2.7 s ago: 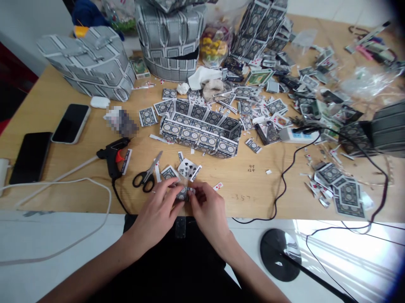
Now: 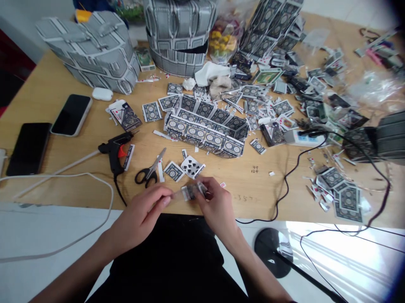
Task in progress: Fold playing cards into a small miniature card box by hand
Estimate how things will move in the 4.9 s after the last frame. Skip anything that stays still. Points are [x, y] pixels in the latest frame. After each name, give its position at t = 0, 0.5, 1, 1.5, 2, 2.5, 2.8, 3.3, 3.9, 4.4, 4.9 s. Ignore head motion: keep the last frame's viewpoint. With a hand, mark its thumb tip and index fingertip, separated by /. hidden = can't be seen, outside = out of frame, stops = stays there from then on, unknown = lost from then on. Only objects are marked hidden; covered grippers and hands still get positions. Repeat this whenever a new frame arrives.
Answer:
clear plastic ruler: [179, 194] [184, 224] [181, 240] [182, 235] [179, 221] [192, 227] [190, 232] [190, 220] [186, 216] [190, 211] [193, 209]
folded black clubs playing card: [195, 190] [198, 188] [200, 191] [201, 190] [202, 195] [202, 196] [204, 188] [201, 188] stops
folded red face playing card: [188, 193] [190, 191] [190, 196] [193, 196] [195, 202] [195, 204] [195, 190] stops
left hand: [168, 199]/[174, 202] [185, 215]/[184, 221] [179, 217]/[180, 222] [179, 213]/[182, 218] [178, 192]/[185, 194] [193, 197]/[182, 210] [188, 206]/[201, 200] [191, 200]/[196, 200] [191, 241]/[185, 203] [186, 210]/[189, 190] [194, 213]/[190, 191]
right hand: [196, 189]/[195, 184] [196, 187]/[201, 180] [196, 188]/[209, 188] [199, 187]/[210, 186] [203, 189]/[207, 186] [197, 196]/[201, 189] [202, 184]/[207, 184] [200, 186]/[206, 188] stops

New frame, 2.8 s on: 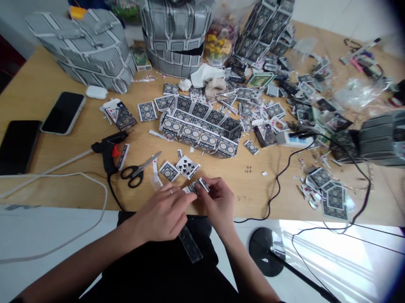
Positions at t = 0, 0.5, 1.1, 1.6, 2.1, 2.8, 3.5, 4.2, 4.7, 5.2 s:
clear plastic ruler: [184, 231] [185, 219] [181, 216] [185, 211] [188, 209] [188, 209] [183, 205] [183, 202] [184, 206] [184, 206]
folded black clubs playing card: [198, 188] [196, 188] [195, 190] [194, 190] [195, 190] [194, 190] [184, 197] [178, 197] [196, 190] [193, 189]
left hand: [183, 206]/[195, 199] [185, 199]/[190, 200] [185, 241]/[180, 203] [180, 210]/[183, 190] [188, 213]/[185, 191] [189, 211]/[187, 193] [179, 211]/[186, 196] [178, 210]/[185, 198] [181, 210]/[181, 191] [179, 202]/[183, 202]
right hand: [197, 184]/[201, 183] [195, 185]/[201, 188] [196, 185]/[201, 188] [195, 186]/[201, 189] [195, 186]/[200, 189] [195, 187]/[201, 190] [189, 200]/[181, 196] [182, 215]/[183, 186] [197, 197]/[192, 185] [189, 192]/[189, 192]

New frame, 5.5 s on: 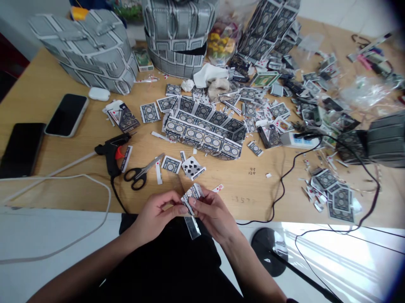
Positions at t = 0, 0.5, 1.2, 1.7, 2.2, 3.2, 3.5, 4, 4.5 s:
folded black clubs playing card: [193, 196] [192, 196] [192, 201] [191, 203] [188, 199] [187, 196] [185, 195] [184, 189] [186, 193]
folded red face playing card: [188, 201] [185, 201] [185, 204] [184, 207] [181, 202] [180, 197] [178, 197] [177, 193] [179, 199]
left hand: [187, 206]/[182, 211] [185, 204]/[175, 214] [185, 207]/[173, 215] [179, 202]/[169, 218] [177, 197]/[169, 214] [175, 195]/[170, 213] [174, 194]/[168, 212] [174, 192]/[168, 209] [183, 201]/[175, 214]
right hand: [188, 201]/[188, 199] [184, 203]/[187, 200] [179, 220]/[184, 209] [181, 219]/[183, 212] [179, 212]/[182, 207] [175, 204]/[177, 193] [173, 203]/[178, 194] [176, 196]/[184, 181] [181, 194]/[183, 191]

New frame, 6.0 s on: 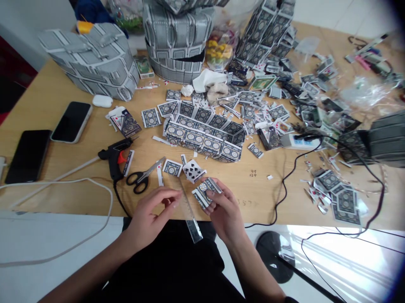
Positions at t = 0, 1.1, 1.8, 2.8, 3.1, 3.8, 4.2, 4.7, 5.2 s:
folded black clubs playing card: [208, 193] [209, 193] [203, 188] [197, 202] [192, 199] [187, 189] [187, 191] [183, 200] [180, 198]
folded red face playing card: [201, 199] [204, 198] [197, 193] [185, 202] [182, 200] [175, 192] [175, 194] [174, 192] [171, 192]
left hand: [175, 201]/[182, 195] [159, 201]/[167, 209] [173, 215]/[173, 230] [183, 206]/[181, 202] [188, 211]/[184, 190] [176, 194]/[171, 184] [175, 192]/[170, 185] [174, 190]/[170, 181] [171, 189]/[170, 184]
right hand: [207, 190]/[202, 183] [209, 191]/[203, 185] [202, 188]/[202, 186] [181, 205]/[202, 202] [175, 209]/[196, 205] [188, 196]/[197, 201] [188, 198]/[199, 205] [184, 213]/[185, 215] [181, 207]/[184, 210]

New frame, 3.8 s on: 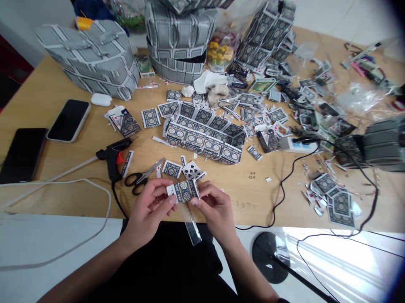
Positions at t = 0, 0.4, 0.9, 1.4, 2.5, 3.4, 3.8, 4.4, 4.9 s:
folded black clubs playing card: [187, 191] [187, 194] [183, 202] [180, 200] [189, 201] [195, 211] [195, 207] [185, 207] [185, 208]
folded red face playing card: [175, 194] [175, 196] [174, 195] [171, 194] [177, 198] [164, 198] [158, 203] [160, 207] [161, 207]
left hand: [176, 196]/[171, 186] [175, 194]/[169, 186] [173, 192]/[170, 183] [171, 191]/[169, 186] [175, 199]/[174, 194] [162, 188]/[155, 190] [165, 189]/[155, 191] [172, 214]/[174, 198] [170, 208]/[170, 199]
right hand: [188, 198]/[197, 203] [188, 201]/[199, 208] [184, 215]/[186, 218] [181, 209]/[184, 213] [185, 204]/[180, 192] [189, 211]/[200, 218] [177, 215]/[194, 216] [170, 228]/[180, 203] [172, 227]/[180, 201]

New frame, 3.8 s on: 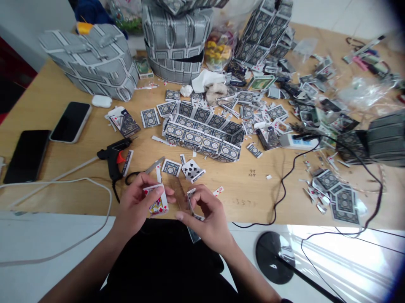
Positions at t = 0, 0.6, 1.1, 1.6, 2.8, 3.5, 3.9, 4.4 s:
folded black clubs playing card: [193, 205] [184, 204] [183, 205] [189, 200] [187, 201] [191, 197] [187, 197] [185, 198]
folded red face playing card: [157, 200] [159, 204] [160, 204] [169, 206] [166, 201] [160, 208] stops
left hand: [164, 187]/[155, 189] [171, 211]/[172, 196] [169, 206]/[168, 197] [170, 207]/[171, 200] [165, 195]/[166, 197] [167, 195]/[172, 192] [170, 190]/[172, 196] [166, 190]/[170, 196]
right hand: [176, 212]/[193, 213] [169, 225]/[179, 201] [170, 224]/[179, 198] [180, 211]/[196, 193] [180, 206]/[184, 197] [187, 202]/[188, 196] [186, 206]/[182, 200] [183, 208]/[179, 201]

